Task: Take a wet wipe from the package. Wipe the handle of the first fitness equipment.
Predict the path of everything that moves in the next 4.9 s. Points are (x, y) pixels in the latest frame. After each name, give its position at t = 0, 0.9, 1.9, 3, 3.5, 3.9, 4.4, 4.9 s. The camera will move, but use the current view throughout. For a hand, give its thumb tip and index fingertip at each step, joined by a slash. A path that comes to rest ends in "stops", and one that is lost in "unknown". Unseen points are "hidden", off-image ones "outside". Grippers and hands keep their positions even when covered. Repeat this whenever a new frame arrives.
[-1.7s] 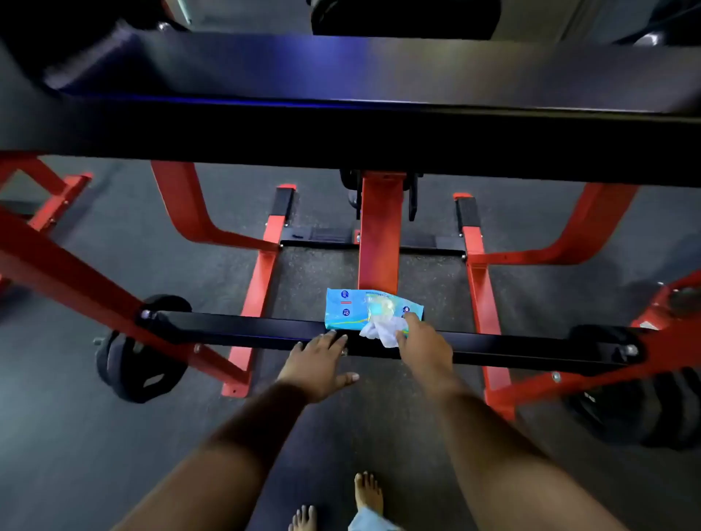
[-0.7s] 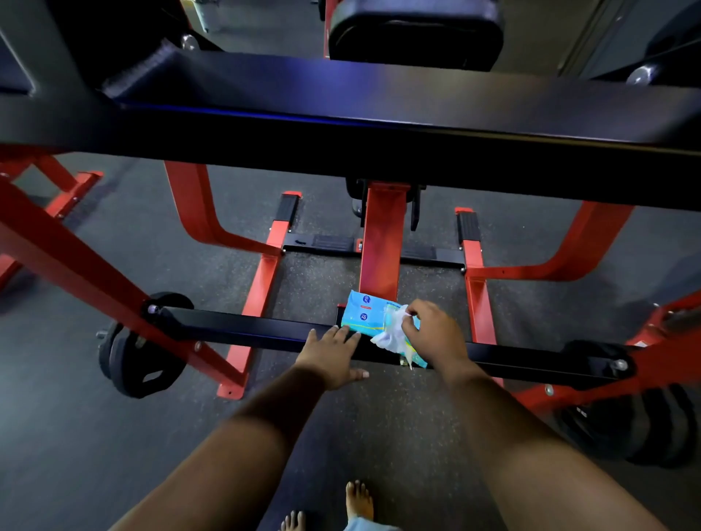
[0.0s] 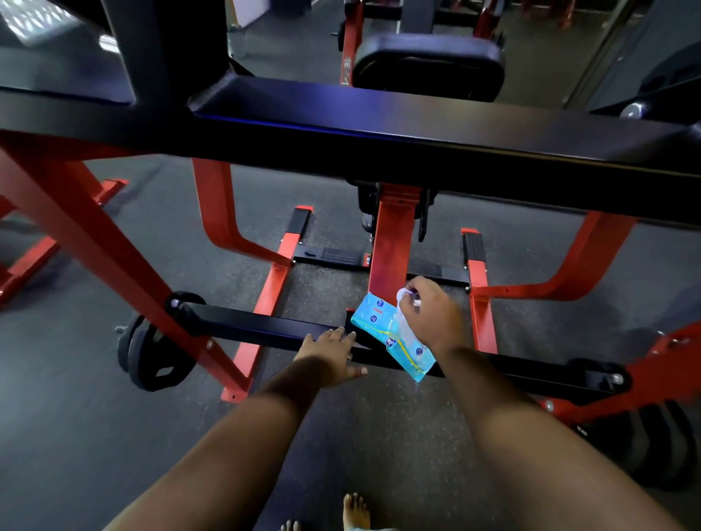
blue wet wipe package: (392, 335) (312, 369) hidden hidden hidden hidden hidden hidden
white wet wipe: (405, 314) (97, 380) outside outside (17, 78) (41, 50) (59, 31) (51, 20)
left hand: (366, 367)/(351, 327) (31, 434)/(13, 399) outside outside (2, 87)/(4, 83) (32, 58)/(31, 56) (50, 41)/(46, 43) (48, 29)/(41, 32)
right hand: (407, 295)/(411, 298) (81, 363)/(92, 363) outside outside/(3, 108) (24, 66)/(27, 69) (48, 40)/(49, 42) (59, 20)/(63, 23) (51, 11)/(55, 13)

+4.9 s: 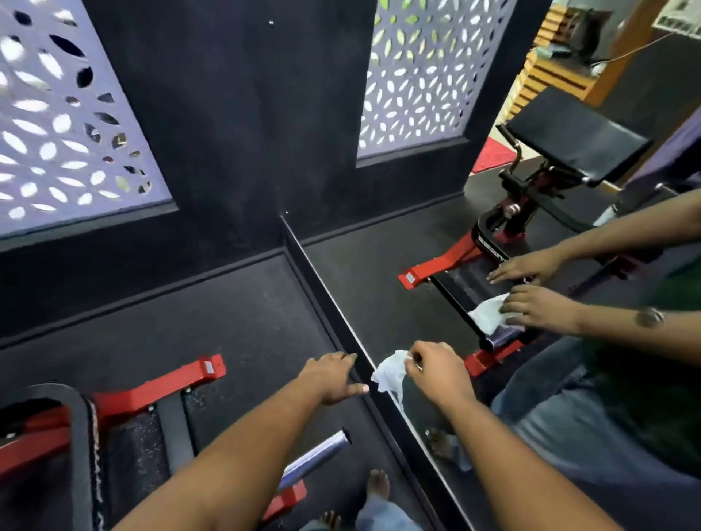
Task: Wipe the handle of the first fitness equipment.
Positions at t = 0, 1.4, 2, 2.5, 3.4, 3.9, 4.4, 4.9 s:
white wet wipe: (391, 377) (128, 265) (19, 245) outside outside outside outside outside
left hand: (367, 386)/(352, 348) (153, 261)/(132, 270) (1, 254)/(16, 261) outside outside outside outside outside
right hand: (410, 358)/(415, 361) (114, 249)/(131, 247) (5, 225)/(13, 239) outside outside outside outside outside

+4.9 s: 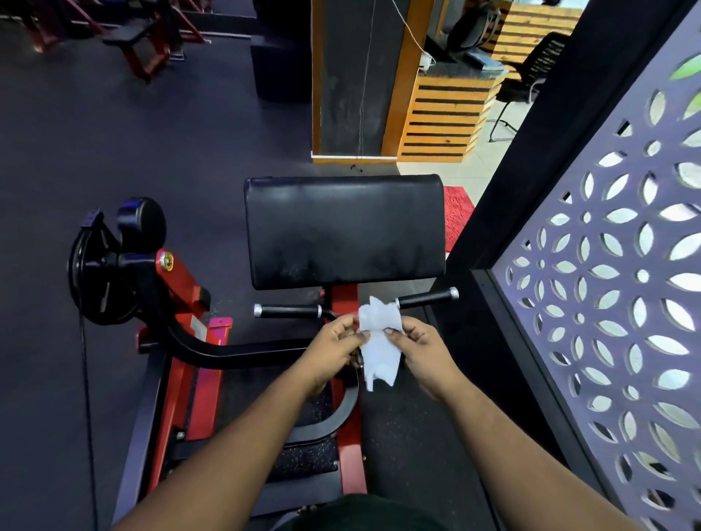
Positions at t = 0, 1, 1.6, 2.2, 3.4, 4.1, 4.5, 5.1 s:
white wet wipe: (379, 342) (415, 290) (417, 297) (437, 295) (430, 288) (440, 297) (441, 293) (411, 299)
left hand: (366, 336)/(373, 325) (340, 317)/(335, 304) (342, 320)/(323, 318) stops
right hand: (387, 336)/(377, 328) (423, 305)/(413, 288) (387, 316)/(403, 302) (400, 309)/(428, 293) (444, 282)/(433, 287) (417, 286)/(449, 301) (398, 302)/(428, 296) (368, 316)/(396, 306)

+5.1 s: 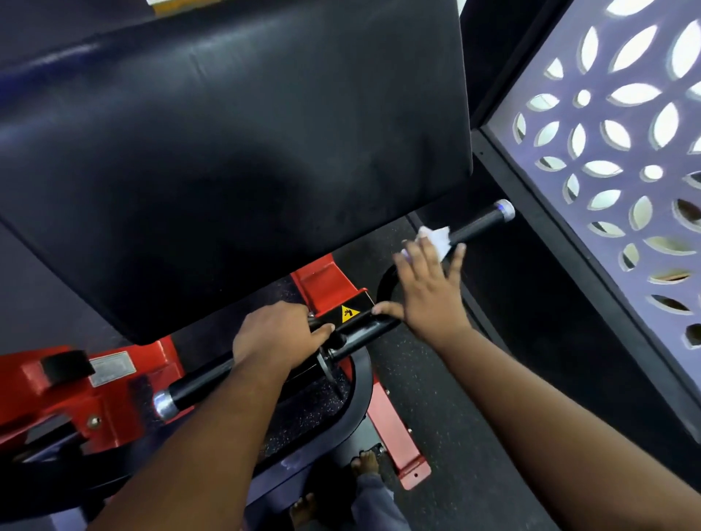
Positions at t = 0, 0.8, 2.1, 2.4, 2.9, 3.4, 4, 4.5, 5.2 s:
white wet wipe: (433, 243) (414, 241) (444, 236) (448, 235) (467, 228) (454, 220) (446, 225) (444, 226) (493, 215)
right hand: (373, 301)/(406, 258) (384, 291)/(399, 250) (399, 294)/(423, 245) (388, 291)/(417, 250) (426, 228)/(486, 222) (483, 198)/(464, 213) (485, 195)/(461, 220) (461, 199)/(455, 223) (430, 227)/(479, 204)

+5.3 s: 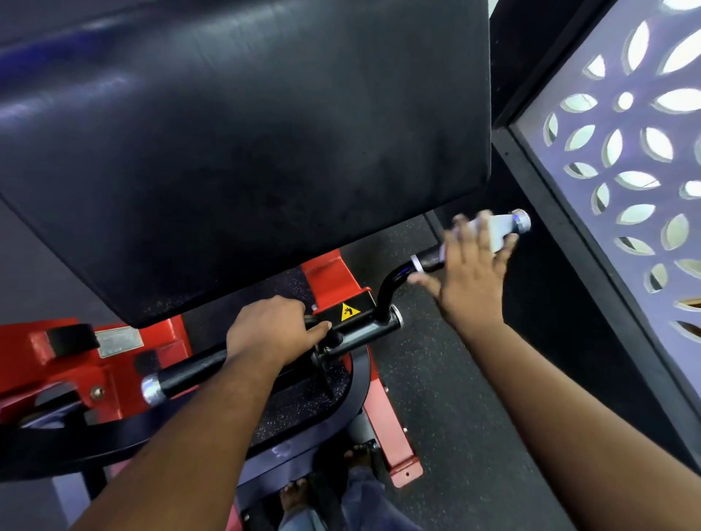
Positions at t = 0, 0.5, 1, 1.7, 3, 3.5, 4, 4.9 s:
white wet wipe: (490, 232) (437, 252) (240, 342) (241, 342) (220, 358) (200, 361) (224, 349) (235, 379)
left hand: (327, 319)/(295, 328) (316, 325)/(288, 313) (156, 398)/(163, 358) (157, 388)/(165, 348) stops
right hand: (409, 273)/(447, 236) (445, 276)/(418, 246) (193, 386)/(200, 346) (202, 358)/(205, 346) (250, 338)/(229, 330) (240, 333)/(192, 339) (272, 311)/(233, 314) (253, 367)/(230, 360)

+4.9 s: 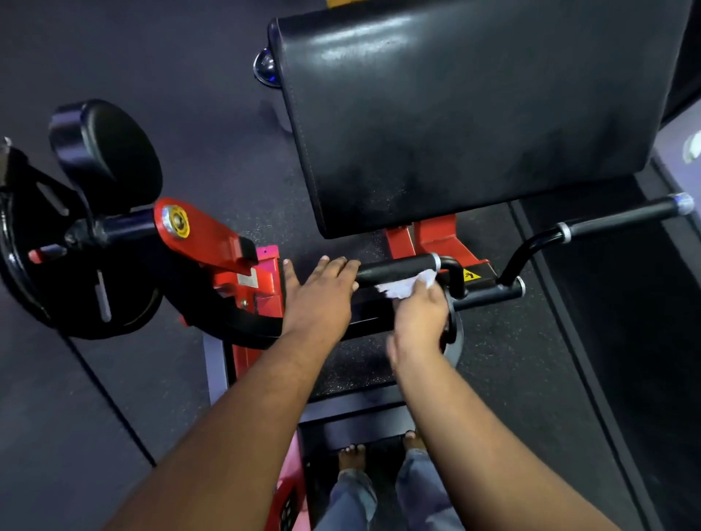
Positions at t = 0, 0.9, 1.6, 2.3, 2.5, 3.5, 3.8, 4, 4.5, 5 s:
white wet wipe: (406, 286) (410, 256) (427, 258) (410, 266) (410, 271) (364, 295) (416, 259) (377, 270) (355, 396) outside
left hand: (347, 278)/(353, 252) (348, 278)/(350, 246) (348, 281)/(348, 249) (352, 280)/(350, 255) (352, 280)/(349, 254) (349, 284)/(349, 249) (349, 282)/(350, 250) (349, 284)/(348, 246) (317, 468)/(284, 415) outside
right hand: (422, 279)/(406, 269) (380, 258)/(389, 264) (386, 256)/(389, 267) (390, 282)/(406, 252) (393, 289)/(416, 261) (368, 276)/(356, 279) (420, 281)/(422, 248) (389, 293)/(380, 253) (370, 406)/(348, 392) outside

